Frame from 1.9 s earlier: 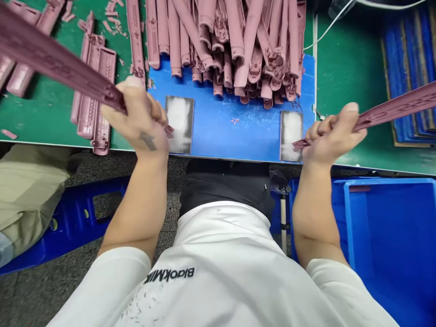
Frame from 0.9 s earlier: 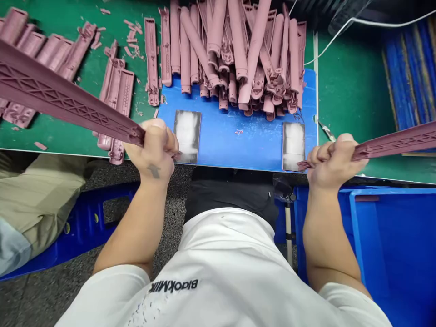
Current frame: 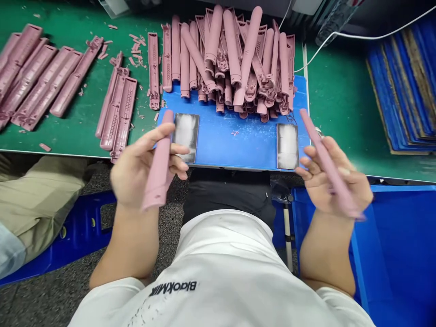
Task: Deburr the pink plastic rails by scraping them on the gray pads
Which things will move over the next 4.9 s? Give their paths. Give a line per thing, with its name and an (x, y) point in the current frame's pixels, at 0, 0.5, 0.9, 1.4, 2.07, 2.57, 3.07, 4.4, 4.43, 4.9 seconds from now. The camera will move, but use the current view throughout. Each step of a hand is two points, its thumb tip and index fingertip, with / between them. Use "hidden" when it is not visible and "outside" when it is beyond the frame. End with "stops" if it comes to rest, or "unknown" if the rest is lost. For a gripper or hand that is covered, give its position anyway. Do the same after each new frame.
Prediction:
pink plastic rail: (160, 162) (117, 43) (86, 78) (118, 1) (147, 27) (142, 18) (157, 28) (103, 155) (84, 150) (93, 171)
pink plastic rail: (330, 166) (376, 92) (382, 115) (382, 60) (349, 56) (359, 54) (351, 59) (364, 184) (366, 185) (352, 208)
left hand: (151, 134)/(171, 127) (155, 73)/(154, 103) (148, 62)/(146, 100) (162, 50)/(160, 103) (188, 61)/(170, 86) (182, 51)/(167, 79) (184, 50)/(172, 78) (170, 91)/(167, 129) (169, 92)/(166, 130) (164, 117)/(165, 148)
right hand: (335, 165)/(319, 141) (344, 97)/(327, 125) (352, 88)/(332, 123) (349, 76)/(329, 119) (315, 72)/(317, 107) (320, 68)/(317, 99) (319, 66)/(316, 97) (320, 128)/(305, 148) (319, 129)/(306, 151) (315, 146)/(300, 156)

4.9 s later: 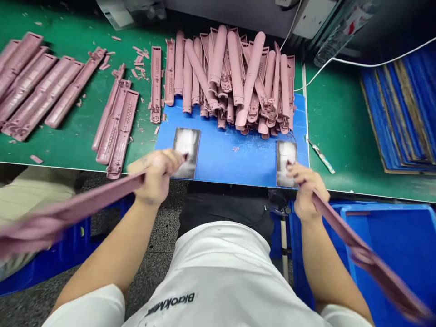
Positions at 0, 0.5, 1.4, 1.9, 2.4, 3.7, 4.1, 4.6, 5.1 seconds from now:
pink plastic rail: (92, 202) (100, 214) (96, 177) (64, 126) hidden hidden hidden hidden hidden
pink plastic rail: (351, 239) (347, 244) (337, 202) (377, 162) (256, 85) hidden hidden hidden hidden
pink plastic rail: (114, 122) (114, 122) (114, 122) (114, 122) (114, 122) (108, 122) (101, 111) (177, 164) (177, 164)
pink plastic rail: (123, 134) (123, 134) (123, 134) (123, 134) (123, 134) hidden (152, 119) (227, 111) (264, 158)
left hand: (168, 144)/(166, 168) (166, 156)/(163, 177) (165, 131)/(170, 152) (166, 63)/(184, 47) unknown
right hand: (316, 174)/(299, 178) (311, 178)/(296, 180) (310, 160)/(297, 164) (332, 101)/(320, 88) (255, 55)/(246, 44) unknown

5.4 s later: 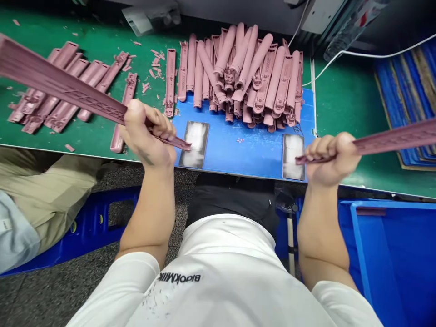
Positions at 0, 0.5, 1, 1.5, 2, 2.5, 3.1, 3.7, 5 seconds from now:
pink plastic rail: (92, 100) (129, 96) (117, 83) (136, 57) (169, 73) (175, 64) (158, 54) (158, 62) (115, 167)
pink plastic rail: (381, 143) (391, 141) (370, 129) (372, 97) (369, 105) (359, 92) (368, 85) (376, 98) (378, 189)
left hand: (124, 94)/(150, 128) (177, 87)/(171, 112) (166, 84)/(168, 113) (154, 89)/(158, 108) (184, 80)/(177, 94) (159, 35)/(161, 76) (170, 64)/(170, 85) (182, 71)/(180, 108) (177, 139)/(164, 164)
right hand: (331, 139)/(325, 163) (344, 117)/(335, 144) (343, 112)/(335, 141) (353, 108)/(338, 138) (332, 105)/(329, 131) (325, 97)/(325, 120) (334, 97)/(329, 121) (347, 104)/(325, 131) (325, 167)/(313, 181)

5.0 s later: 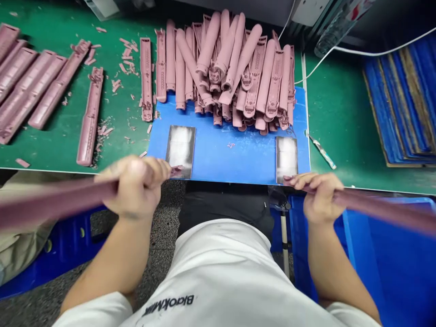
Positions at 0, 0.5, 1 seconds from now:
pink plastic rail: (72, 198) (87, 227) (106, 242)
pink plastic rail: (378, 207) (357, 235) (329, 225)
left hand: (152, 157)/(142, 183) (157, 163)/(155, 184) (133, 116)/(167, 148)
right hand: (320, 176)/(307, 187) (312, 176)/(296, 177) (303, 173)/(290, 172)

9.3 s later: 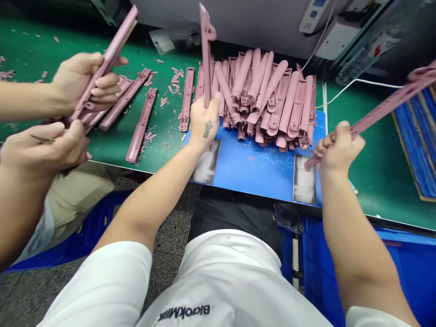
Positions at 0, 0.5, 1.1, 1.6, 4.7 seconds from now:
pink plastic rail: (206, 68) (175, 103) (191, 140) (147, 195) hidden
pink plastic rail: (375, 115) (387, 151) (376, 200) (368, 238) hidden
left hand: (215, 81)/(207, 106) (203, 112)/(204, 139) (204, 127)/(205, 152) (195, 143)/(191, 171) (119, 87)/(109, 83)
right hand: (344, 116)/(338, 135) (366, 145)/(335, 159) unknown

